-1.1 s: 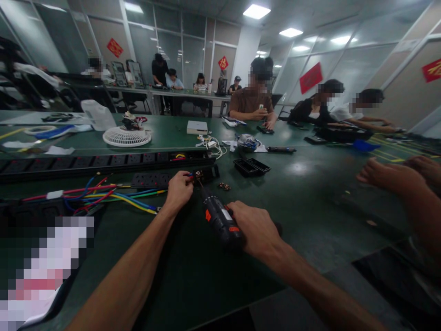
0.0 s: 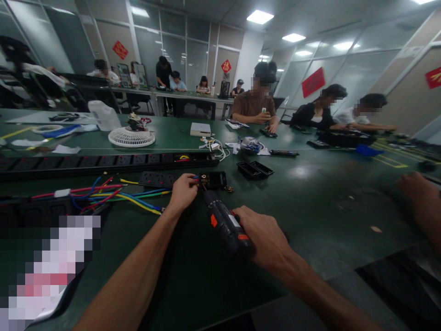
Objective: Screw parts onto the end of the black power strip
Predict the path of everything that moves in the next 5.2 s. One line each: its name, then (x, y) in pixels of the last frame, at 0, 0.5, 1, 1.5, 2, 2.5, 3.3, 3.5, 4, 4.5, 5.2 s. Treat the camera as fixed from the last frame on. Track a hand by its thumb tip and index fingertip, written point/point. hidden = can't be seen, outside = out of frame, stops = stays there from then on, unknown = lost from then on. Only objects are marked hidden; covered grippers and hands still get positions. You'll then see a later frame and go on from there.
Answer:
black and orange cordless drill: (229, 227) (226, 248) (218, 241) stops
left hand: (194, 186)/(200, 185) (194, 183)/(198, 182) (196, 184)/(199, 185) (196, 185)/(198, 186) (197, 177)/(197, 178) (196, 177)/(196, 180) (197, 176)/(197, 179) (198, 175)/(197, 178) (196, 177)/(198, 180) (196, 177)/(198, 179) (191, 181)/(197, 181)
right hand: (241, 237)/(231, 221) (240, 238)/(227, 232) (239, 243)/(216, 219) (215, 193)/(210, 172) (209, 176)/(206, 179) (207, 175)/(204, 179) (203, 176)/(206, 184) (204, 176)/(205, 182) (204, 175)/(206, 183) (207, 172)/(216, 187) (213, 178)/(204, 166)

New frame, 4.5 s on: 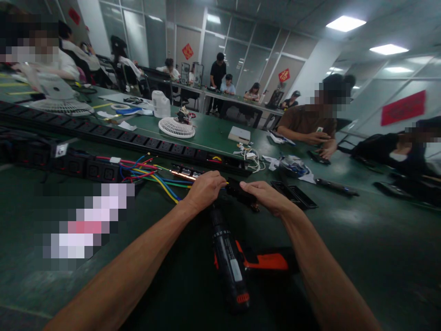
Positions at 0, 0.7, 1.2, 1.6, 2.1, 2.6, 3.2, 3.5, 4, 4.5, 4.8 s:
left hand: (225, 183)/(225, 185) (218, 185)/(223, 187) (217, 183)/(222, 188) (218, 184)/(221, 189) (221, 191)/(228, 181) (213, 185)/(220, 179) (210, 183)/(219, 175) (211, 184)/(221, 173) (217, 185)/(227, 175) (218, 181)/(223, 180) (219, 183)/(222, 185)
right hand: (239, 182)/(243, 200) (241, 190)/(236, 174) (239, 194)/(236, 177) (240, 195)/(235, 179) (249, 196)/(237, 182) (235, 203)/(232, 184) (235, 196)/(230, 182) (235, 189)/(232, 177) (242, 172)/(235, 185) (239, 182)/(239, 181) (240, 181)/(239, 176)

